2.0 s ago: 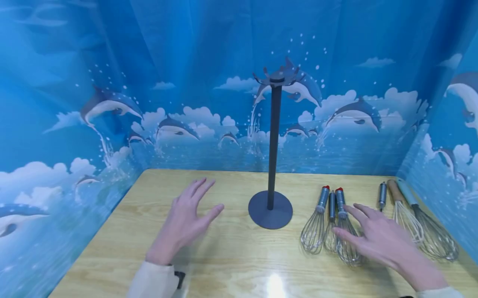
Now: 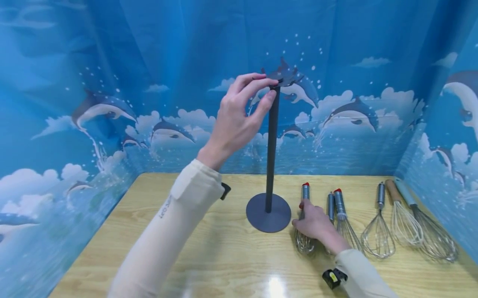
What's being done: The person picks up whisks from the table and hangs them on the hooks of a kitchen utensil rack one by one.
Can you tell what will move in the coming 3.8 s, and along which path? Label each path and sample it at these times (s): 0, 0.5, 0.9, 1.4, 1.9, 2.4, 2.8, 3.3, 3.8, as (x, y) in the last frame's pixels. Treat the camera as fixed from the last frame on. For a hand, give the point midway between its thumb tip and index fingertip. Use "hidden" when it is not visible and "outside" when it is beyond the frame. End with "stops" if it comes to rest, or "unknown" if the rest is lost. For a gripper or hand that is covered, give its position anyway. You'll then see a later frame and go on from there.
steel whisk with red cap: (305, 214) (307, 193) (319, 165) (324, 147) (326, 137) (328, 132) (328, 133) (311, 137) (293, 137)
right hand: (296, 215) (302, 197) (316, 172) (322, 158) (323, 143) (326, 138) (326, 138) (308, 146) (290, 160)

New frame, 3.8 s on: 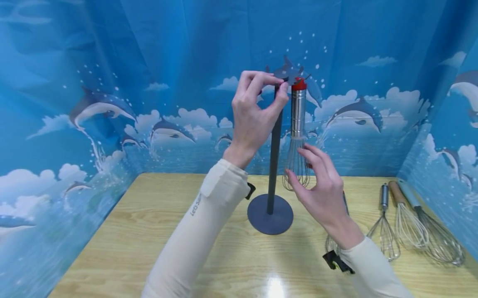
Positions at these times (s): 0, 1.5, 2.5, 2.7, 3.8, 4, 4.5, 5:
steel whisk with red cap: (297, 138) (288, 135) stops
large steel whisk with red cap: hidden (345, 224) (349, 216) (352, 208) (364, 180) (364, 179) (362, 174) (361, 170)
right hand: (293, 161) (340, 212) (348, 207) (351, 199) (368, 171) (369, 169) (365, 165) (367, 159)

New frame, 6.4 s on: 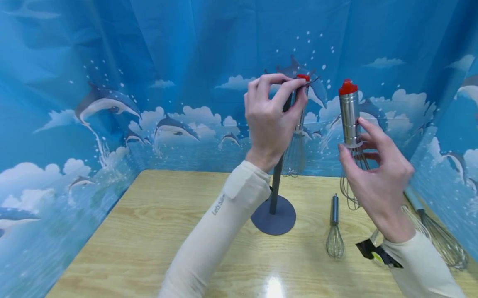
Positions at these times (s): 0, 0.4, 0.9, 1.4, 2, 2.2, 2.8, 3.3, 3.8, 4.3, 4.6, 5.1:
large steel whisk with red cap: (353, 147) (345, 138) (340, 133) (340, 133) (331, 136) (330, 137) (312, 138) (300, 131) stops
left hand: (304, 83) (305, 83) (307, 82) (299, 78) (279, 75) (278, 76) (282, 81) (282, 80) (284, 83) (293, 84) unknown
right hand: (351, 133) (342, 123) (337, 117) (335, 118) (329, 121) (327, 121) (313, 126) (329, 135) (335, 158) (326, 209) (326, 219) (330, 215)

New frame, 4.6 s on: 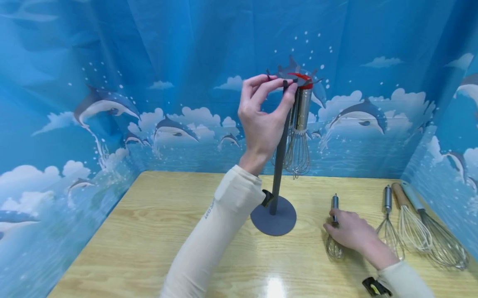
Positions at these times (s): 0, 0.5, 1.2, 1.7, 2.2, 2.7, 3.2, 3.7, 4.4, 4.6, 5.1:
small steel whisk: (335, 225) (334, 224) (340, 201) (348, 177) (349, 166) (344, 153) (341, 148) (333, 143) (316, 145) (313, 145) (306, 142)
right hand: (326, 219) (330, 215) (338, 194) (350, 170) (352, 155) (348, 146) (343, 138) (335, 134) (318, 140) (312, 144) (313, 152)

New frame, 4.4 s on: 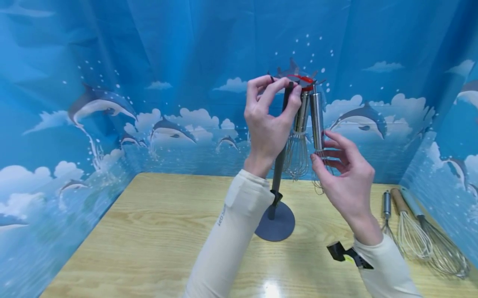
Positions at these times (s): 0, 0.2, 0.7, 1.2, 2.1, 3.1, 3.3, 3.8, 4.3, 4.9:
small steel whisk: (318, 149) (314, 149) (306, 145) stops
steel balloon whisk with thin neck: (386, 222) (386, 222) (386, 222) (386, 222) (386, 222) (380, 222) (372, 221) (370, 221) (366, 218) (374, 198)
right hand: (319, 144) (313, 148) (314, 157) (338, 172) (362, 221) (354, 238) (353, 231) (368, 223) (369, 219) (375, 206)

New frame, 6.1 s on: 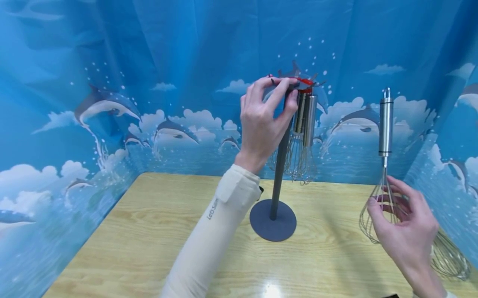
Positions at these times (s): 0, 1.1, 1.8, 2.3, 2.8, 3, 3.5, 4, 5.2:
steel balloon whisk with thin neck: (385, 167) (363, 162) (349, 163) (348, 164) (342, 165) (340, 165) (314, 166) (307, 162) (306, 158)
left hand: (295, 88) (297, 86) (297, 86) (297, 86) (296, 87) (296, 87) (299, 89) (305, 89) (306, 87)
right hand: (381, 188) (362, 182) (351, 180) (352, 179) (346, 179) (342, 181) (311, 185) (303, 183) (301, 181)

